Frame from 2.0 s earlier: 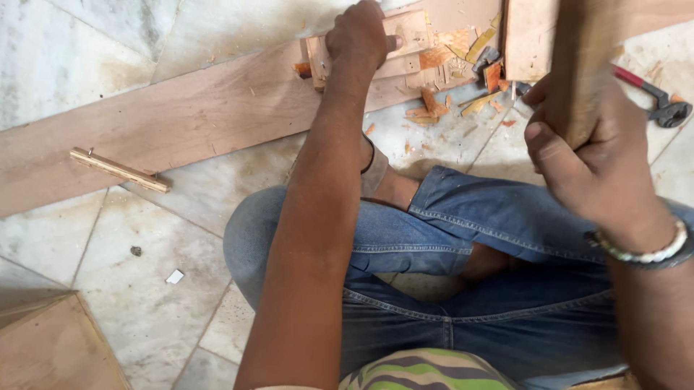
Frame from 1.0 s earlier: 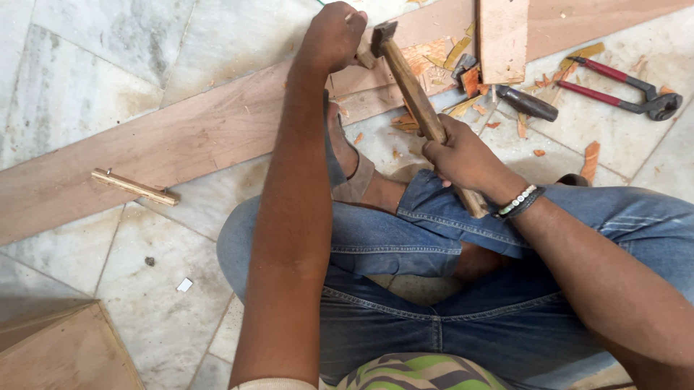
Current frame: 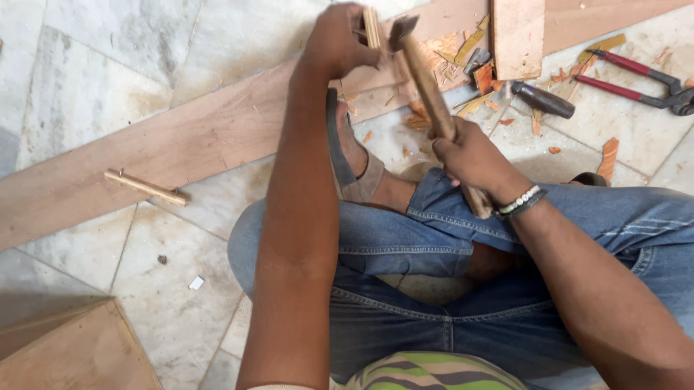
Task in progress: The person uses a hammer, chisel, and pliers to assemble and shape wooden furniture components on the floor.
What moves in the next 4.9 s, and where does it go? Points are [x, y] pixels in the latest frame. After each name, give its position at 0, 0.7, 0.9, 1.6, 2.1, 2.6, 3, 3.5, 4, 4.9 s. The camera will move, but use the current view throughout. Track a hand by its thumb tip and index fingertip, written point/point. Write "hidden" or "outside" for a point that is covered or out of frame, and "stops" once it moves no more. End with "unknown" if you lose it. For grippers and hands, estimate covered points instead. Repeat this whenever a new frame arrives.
wooden-handled hammer: [436, 106] [437, 108] [444, 92] [442, 107] [453, 96] [432, 107] [436, 102] [455, 95] [429, 114] [451, 96]
small plywood block: [372, 30] [372, 39] [377, 40] [372, 42] [391, 64] [378, 50] [377, 44] [381, 80] [374, 56] [374, 53]
left hand: [380, 64]/[373, 24] [379, 57]/[365, 14] [391, 73]/[371, 18] [383, 72]/[364, 15] [391, 46]/[376, 57] [391, 79]/[377, 34] [386, 75]/[371, 30] [384, 71]/[374, 59] [379, 88]/[370, 26] [376, 77]/[375, 27]
right hand: [439, 141]/[435, 134] [436, 144]/[429, 137] [442, 140]/[439, 125] [439, 144]/[435, 136] [447, 141]/[439, 127] [431, 147]/[426, 134] [435, 139]/[434, 131] [446, 138]/[441, 126] [427, 151]/[425, 142] [442, 135]/[435, 122]

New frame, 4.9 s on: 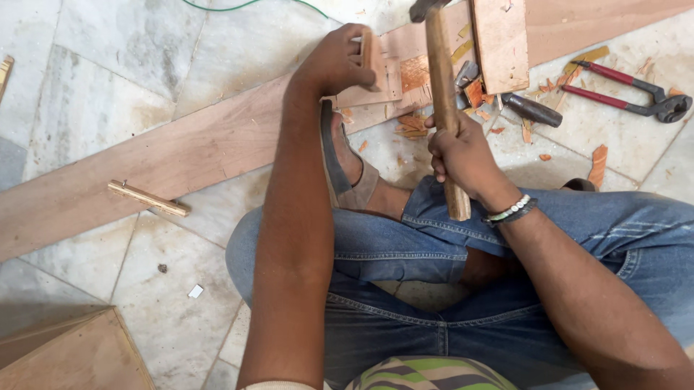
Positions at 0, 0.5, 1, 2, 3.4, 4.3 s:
wooden-handled hammer: [445, 100] [457, 86] [446, 105] [500, 85] [484, 33] [495, 44]
small plywood block: [370, 58] [394, 60] [393, 51] [394, 9] [389, 45] [389, 55]
left hand: [371, 82]/[371, 33] [380, 64]/[381, 38] [391, 79]/[380, 40] [388, 22]/[377, 34] [376, 69]/[359, 36] [376, 70]/[314, 10]
right hand: [436, 138]/[429, 125] [446, 130]/[439, 117] [445, 142]/[453, 134] [478, 134]/[473, 115] [490, 81]/[503, 77] [497, 88]/[519, 92]

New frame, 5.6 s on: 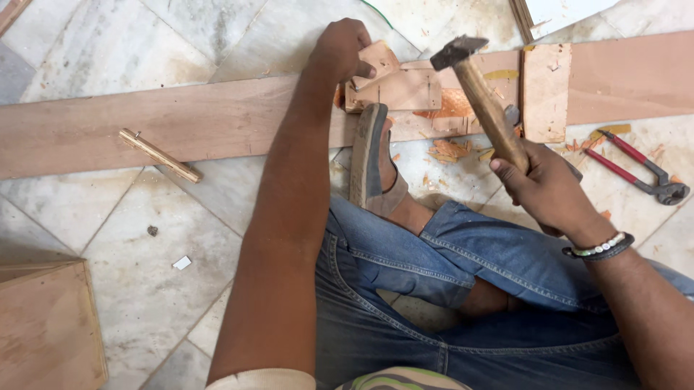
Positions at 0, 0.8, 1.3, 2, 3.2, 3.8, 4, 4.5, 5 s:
wooden-handled hammer: [497, 125] [450, 87] [458, 112] [553, 94] [494, 118] [507, 114] [529, 116] [602, 73] [596, 87]
small plywood block: [375, 63] [375, 66] [377, 63] [427, 40] [462, 61] [452, 69] [423, 65] [424, 66] [430, 65]
left hand: [373, 75]/[361, 45] [366, 80]/[335, 56] [367, 78]/[333, 56] [410, 34]/[413, 23] [447, 60]/[452, 45] [445, 74]/[427, 68] [413, 67]/[398, 55] [413, 75]/[385, 44] [413, 73]/[367, 12]
right hand: [494, 164]/[500, 166] [454, 135]/[465, 130] [459, 151]/[465, 148] [530, 135]/[526, 126] [490, 149]/[510, 127] [512, 128]/[505, 128] [519, 131]/[508, 139] [542, 111]/[542, 105] [531, 125]/[522, 152]

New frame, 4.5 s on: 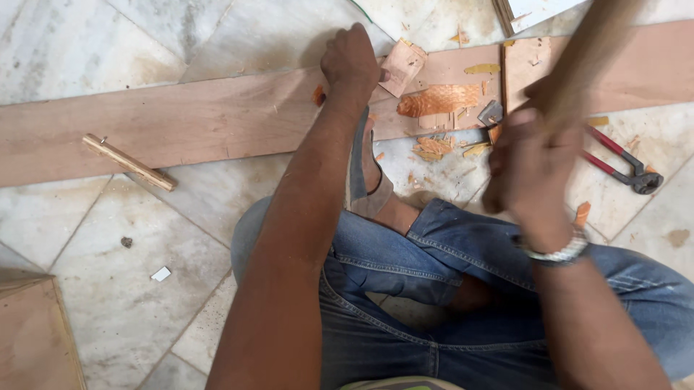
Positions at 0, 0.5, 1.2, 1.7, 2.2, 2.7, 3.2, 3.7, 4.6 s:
wooden-handled hammer: [575, 76] [571, 88] [497, 115] [509, 124] [533, 113] [495, 121] [495, 121] [488, 128] [529, 106]
small plywood block: [400, 67] [406, 67] [410, 62] [412, 61] [422, 58] [413, 74] [408, 73] [411, 74] [414, 64]
left hand: [389, 77]/[359, 46] [389, 75]/[340, 13] [394, 71]/outside [391, 71]/outside [409, 76]/[396, 55] [402, 91]/[390, 47] [396, 103]/[386, 68] [398, 101]/[386, 63] [402, 101]/[389, 56]
right hand: [518, 114]/[518, 107] [508, 128]/[500, 154] [492, 141]/[498, 141] [509, 150]/[511, 151] [532, 148]/[525, 154] [494, 157]/[496, 157] [486, 147]/[493, 148] [477, 149]/[490, 157] [503, 118]/[506, 135]

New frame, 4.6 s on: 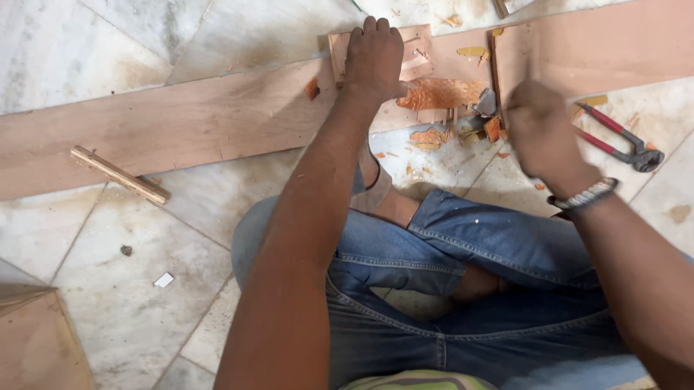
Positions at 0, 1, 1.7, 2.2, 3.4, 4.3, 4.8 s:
wooden-handled hammer: [535, 87] [494, 174] [522, 170] [522, 170] [502, 164] [490, 103] [496, 86]
small plywood block: [413, 50] [449, 127] stops
plywood piece with nailed end block: [347, 56] [347, 56] [409, 74] [410, 70] [391, 43] [411, 35] [414, 36]
red-handled pincers: [615, 135] [615, 135] [611, 120] [652, 112] [587, 147] stops
left hand: [403, 89]/[387, 44] [429, 103]/[426, 87] [396, 74]/[372, 51] [383, 108]/[375, 51] [416, 1]/outside [384, 58]/[381, 44] [388, 46]/[386, 34]
right hand: [508, 102]/[512, 118] [534, 176]/[525, 166] [590, 141]/[619, 111] [620, 101]/[635, 96] [513, 173]/[509, 156] [489, 117]/[489, 112] [484, 111]/[482, 115]

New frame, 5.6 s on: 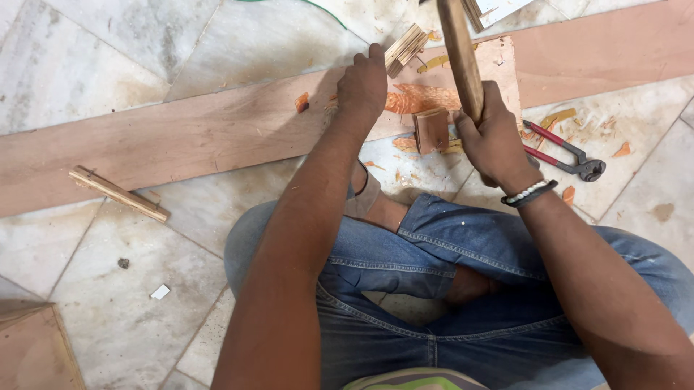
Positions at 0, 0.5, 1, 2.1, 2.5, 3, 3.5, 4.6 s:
wooden-handled hammer: [468, 81] [660, 35] [583, 24] [511, 59] [480, 93] [629, 55] [691, 50] [512, 67]
right hand: [457, 118]/[471, 104] [615, 27]/[606, 38] [547, 58]/[547, 59] [512, 94]/[523, 87] [486, 112]/[496, 107] [543, 80]/[545, 91] [640, 38]/[639, 40] [493, 109]/[496, 95]

